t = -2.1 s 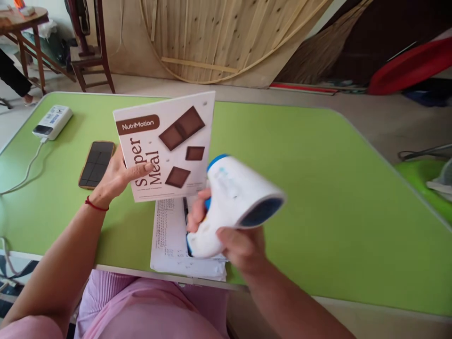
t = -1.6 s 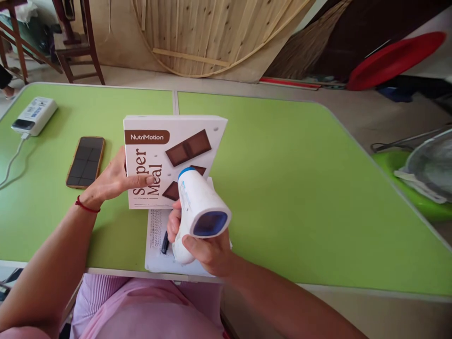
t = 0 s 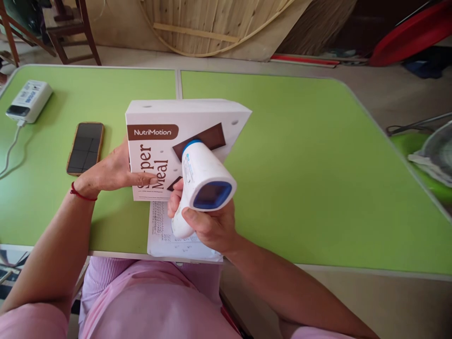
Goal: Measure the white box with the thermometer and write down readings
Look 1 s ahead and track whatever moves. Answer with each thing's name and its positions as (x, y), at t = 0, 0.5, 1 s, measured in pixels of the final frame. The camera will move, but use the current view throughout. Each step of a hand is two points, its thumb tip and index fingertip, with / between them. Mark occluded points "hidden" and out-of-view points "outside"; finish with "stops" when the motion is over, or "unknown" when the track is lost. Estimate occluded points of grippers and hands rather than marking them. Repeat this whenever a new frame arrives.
white NutriMotion box: (181, 146) (181, 146) (154, 102)
white and blue infrared thermometer: (201, 186) (202, 187) (215, 174)
left hand: (161, 185)/(160, 164) (162, 186)/(160, 164) (146, 155)/(130, 107)
right hand: (177, 210)/(181, 204) (175, 210)/(179, 204) (215, 188)/(210, 167)

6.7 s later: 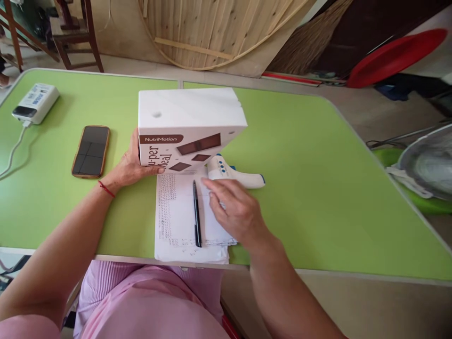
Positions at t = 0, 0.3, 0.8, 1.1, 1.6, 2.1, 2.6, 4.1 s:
white NutriMotion box: (188, 130) (186, 133) (179, 128) (192, 148) (197, 161) (198, 164) (198, 165) (176, 120)
white and blue infrared thermometer: (232, 174) (232, 174) (256, 153) (301, 201) (236, 199) (232, 200) (231, 202) (234, 178)
left hand: (163, 175)/(158, 142) (164, 174)/(157, 143) (164, 160)/(152, 137) (168, 165)/(168, 156) (181, 187)/(176, 174) (181, 196)/(181, 175) (180, 198)/(177, 177) (162, 163)/(153, 130)
right hand: (214, 189)/(198, 178) (228, 181)/(226, 153) (226, 174)/(237, 162) (265, 239)/(230, 200) (195, 217)/(199, 197) (192, 217)/(192, 202) (189, 215)/(192, 205) (228, 194)/(229, 170)

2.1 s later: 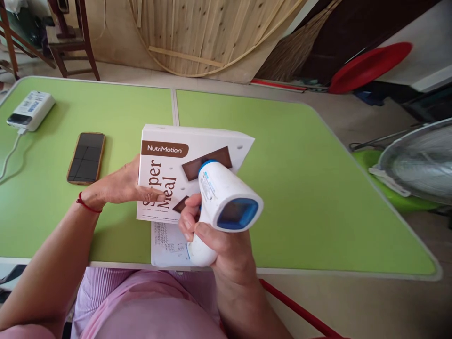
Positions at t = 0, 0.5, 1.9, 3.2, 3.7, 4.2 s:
white NutriMotion box: (190, 172) (190, 173) (170, 130) hidden (181, 132) (184, 132)
white and blue infrared thermometer: (222, 207) (221, 208) (226, 184) stops
black pen: (191, 218) (191, 218) (191, 218) (172, 218) (218, 214) (212, 221)
left hand: (175, 203)/(175, 183) (173, 205)/(171, 184) (157, 170)/(148, 139) unknown
right hand: (185, 223)/(186, 208) (182, 222)/(185, 212) (221, 199)/(222, 176) (195, 197)/(189, 205) (178, 208)/(178, 208) (177, 208)/(180, 216)

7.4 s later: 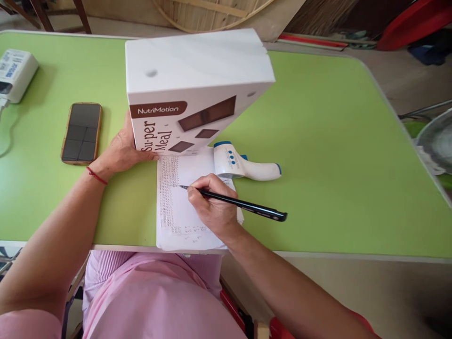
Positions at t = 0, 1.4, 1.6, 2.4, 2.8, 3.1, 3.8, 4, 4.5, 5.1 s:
white NutriMotion box: hidden (189, 96) (187, 99) (183, 97) (183, 102) (209, 134) (224, 153) stops
white and blue infrared thermometer: (242, 164) (242, 164) (242, 164) (242, 164) (229, 161) (301, 138) (288, 208) (283, 206) (281, 206) (287, 209)
black pen: (234, 202) (202, 199) stops
right hand: (193, 187)/(194, 197) (203, 180)/(185, 175) (204, 182)/(181, 174) (184, 216)/(184, 181) (234, 171)/(223, 153) (263, 158)/(289, 142) (252, 236)/(224, 199) (243, 237)/(214, 196) (248, 236)/(216, 209) (250, 240)/(217, 215)

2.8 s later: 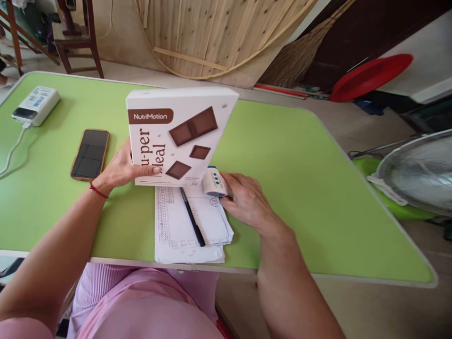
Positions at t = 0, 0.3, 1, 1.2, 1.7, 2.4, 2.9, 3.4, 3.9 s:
white NutriMotion box: (178, 137) (198, 162) (209, 177) (209, 178) (207, 179) (208, 179) (208, 169) (177, 130) (179, 134)
white and blue infrared thermometer: (218, 185) (269, 170) (246, 218) (244, 217) (242, 217) (243, 218) (287, 227) (214, 175) (220, 183)
left hand: (163, 174)/(156, 150) (170, 195)/(173, 162) (186, 218)/(193, 186) (187, 219)/(195, 187) (185, 220)/(192, 186) (184, 220)/(193, 185) (178, 206)/(183, 177) (160, 167)/(146, 133) (162, 170)/(154, 146)
right hand: (223, 193)/(213, 177) (242, 183)/(262, 172) (224, 238)/(208, 214) (219, 240)/(201, 211) (222, 239)/(202, 222) (223, 241)/(203, 226) (249, 249)/(233, 199) (217, 184)/(209, 168) (210, 190)/(197, 180)

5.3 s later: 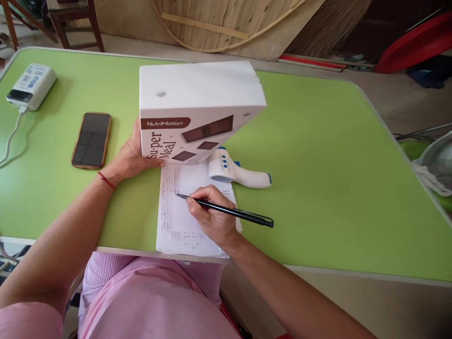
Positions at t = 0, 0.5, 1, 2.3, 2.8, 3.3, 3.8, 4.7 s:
black pen: (226, 210) (223, 210) (224, 210) (230, 208) (230, 209) (228, 208) (241, 215) (199, 201)
right hand: (189, 197)/(192, 204) (187, 198)/(192, 207) (189, 197)/(193, 206) (193, 196)/(198, 204) (194, 196)/(199, 207) (193, 196)/(197, 205) (200, 193)/(200, 198) (205, 188)/(187, 178)

